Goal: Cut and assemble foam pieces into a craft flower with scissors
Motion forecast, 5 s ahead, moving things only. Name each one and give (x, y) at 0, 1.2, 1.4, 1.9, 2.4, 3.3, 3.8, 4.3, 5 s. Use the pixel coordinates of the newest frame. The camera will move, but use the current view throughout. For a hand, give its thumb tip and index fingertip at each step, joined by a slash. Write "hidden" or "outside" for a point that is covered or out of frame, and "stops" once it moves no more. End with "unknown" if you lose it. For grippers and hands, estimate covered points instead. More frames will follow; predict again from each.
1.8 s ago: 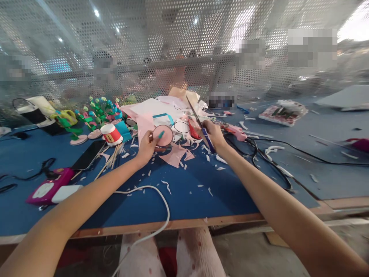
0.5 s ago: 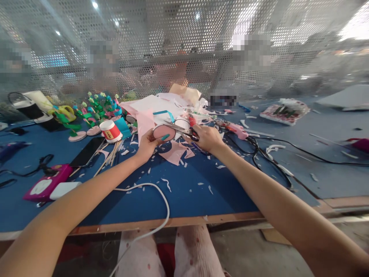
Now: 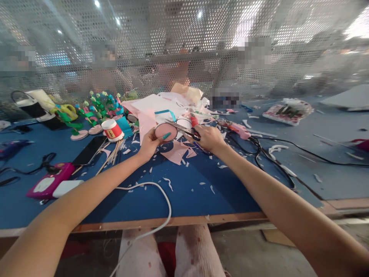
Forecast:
left hand: (168, 136)/(164, 130) (167, 135)/(163, 129) (167, 135)/(163, 128) (166, 133)/(161, 126) (164, 134)/(160, 127) (163, 133)/(158, 125) (167, 134)/(161, 125) (166, 134)/(161, 125) (165, 134)/(161, 129)

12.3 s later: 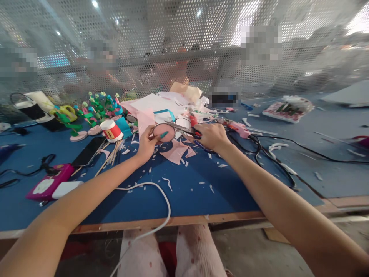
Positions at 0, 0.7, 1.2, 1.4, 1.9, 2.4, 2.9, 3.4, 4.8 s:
large scissors with dark blue handles: (186, 129) (186, 131) (186, 130) (186, 130) (186, 131) (198, 122) (196, 121) (195, 120) (187, 130)
right hand: (186, 136)/(195, 132) (185, 137)/(195, 132) (187, 136)/(196, 132) (186, 136)/(196, 131) (186, 136)/(196, 133) (195, 126)/(203, 127) (195, 126)/(203, 127) (195, 126)/(200, 125) (188, 135)/(195, 133)

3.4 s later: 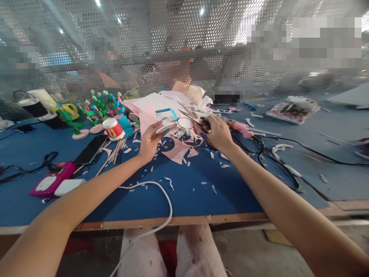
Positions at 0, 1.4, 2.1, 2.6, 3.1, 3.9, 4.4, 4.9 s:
large scissors with dark blue handles: (197, 120) (189, 129) (188, 129) (186, 129) stops
left hand: (164, 133)/(165, 127) (163, 130)/(160, 132) (162, 130)/(159, 126) (162, 130)/(159, 127) (162, 130)/(159, 126) (162, 130)/(159, 126) (164, 131)/(157, 126) (166, 133)/(160, 123)
right hand: (197, 126)/(202, 124) (190, 134)/(197, 132) (189, 135)/(196, 132) stops

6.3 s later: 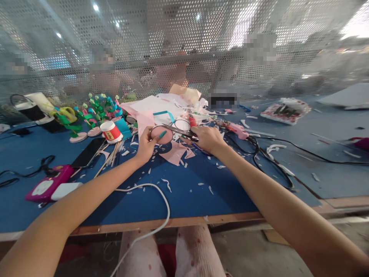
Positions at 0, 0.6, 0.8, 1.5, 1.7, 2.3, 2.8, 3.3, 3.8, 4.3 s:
large scissors with dark blue handles: (183, 132) (183, 132) (183, 132) (183, 133) (183, 133) (189, 125) (187, 131) (185, 132) stops
right hand: (183, 138)/(192, 135) (184, 138)/(192, 135) (185, 137)/(193, 136) (182, 139)/(192, 136) (183, 138)/(193, 136) (188, 132)/(198, 132) (186, 136)/(195, 133) stops

